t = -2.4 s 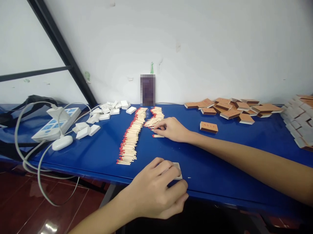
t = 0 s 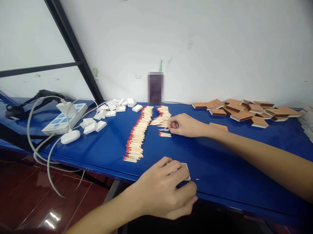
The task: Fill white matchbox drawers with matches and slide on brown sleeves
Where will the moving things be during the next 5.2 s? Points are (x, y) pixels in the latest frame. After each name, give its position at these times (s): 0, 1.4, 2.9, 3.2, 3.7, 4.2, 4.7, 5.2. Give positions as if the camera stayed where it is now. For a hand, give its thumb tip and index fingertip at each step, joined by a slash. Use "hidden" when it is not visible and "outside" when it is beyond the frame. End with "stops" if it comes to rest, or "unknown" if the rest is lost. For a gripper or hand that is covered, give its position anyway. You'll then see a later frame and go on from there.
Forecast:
right hand: (172, 130)/(173, 132) (167, 128)/(161, 128) (166, 133)/(162, 130) (164, 133)/(163, 130) (165, 131)/(163, 131) (165, 132)/(163, 134) (168, 129)/(161, 129) (168, 128)/(164, 131)

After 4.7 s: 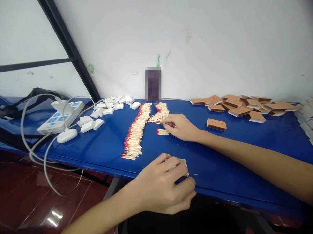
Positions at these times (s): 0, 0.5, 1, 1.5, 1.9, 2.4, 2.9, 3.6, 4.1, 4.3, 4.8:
right hand: (166, 125)/(159, 126) (166, 124)/(162, 128) (166, 126)/(163, 130) (167, 123)/(163, 125) (168, 123)/(163, 124) (167, 123)/(163, 125) (167, 126)/(164, 127) (167, 124)/(165, 128) (159, 123)/(156, 121) (157, 123)/(155, 122) (158, 122)/(157, 125)

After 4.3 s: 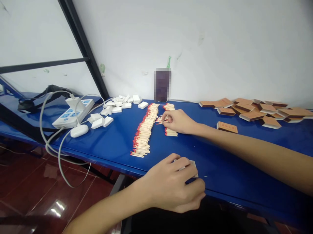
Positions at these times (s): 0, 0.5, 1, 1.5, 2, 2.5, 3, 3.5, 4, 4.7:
right hand: (165, 123)/(163, 122) (166, 123)/(165, 125) (174, 126)/(175, 129) (167, 124)/(168, 127) (171, 124)/(173, 127) (178, 127)/(182, 128) (169, 121)/(172, 126) (167, 123)/(168, 127) (170, 125)/(170, 129) (171, 133)/(171, 131)

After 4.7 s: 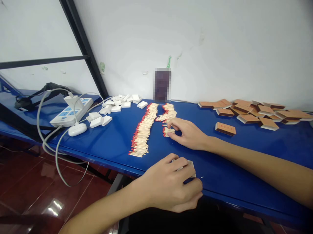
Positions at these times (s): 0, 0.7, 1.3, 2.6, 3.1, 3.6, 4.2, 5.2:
right hand: (170, 133)/(170, 131) (172, 132)/(173, 130) (171, 131)/(172, 128) (171, 130)/(171, 127) (171, 129)/(173, 127) (171, 127)/(171, 125) (171, 127)/(171, 124) (175, 126)/(169, 128)

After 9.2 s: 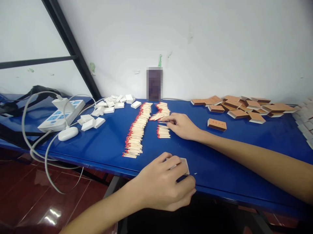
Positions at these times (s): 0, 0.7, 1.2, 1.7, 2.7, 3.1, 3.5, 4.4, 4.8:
small bunch of red-tipped matches: (163, 132) (163, 132) (163, 132) (163, 135) (164, 140) stops
left hand: (193, 188)/(188, 181) (193, 188)/(187, 182) (192, 188)/(188, 181) (192, 188)/(187, 181) (192, 188)/(188, 182) (192, 187)/(187, 182) (192, 187)/(187, 182) (178, 175)/(178, 150) (178, 176)/(175, 155)
right hand: (169, 123)/(160, 123) (168, 124)/(164, 125) (167, 125)/(164, 127) (163, 128)/(164, 132) (161, 148)/(165, 137) (160, 142)/(166, 138) (166, 143)/(166, 137) (169, 136)/(171, 138) (166, 132)/(167, 133)

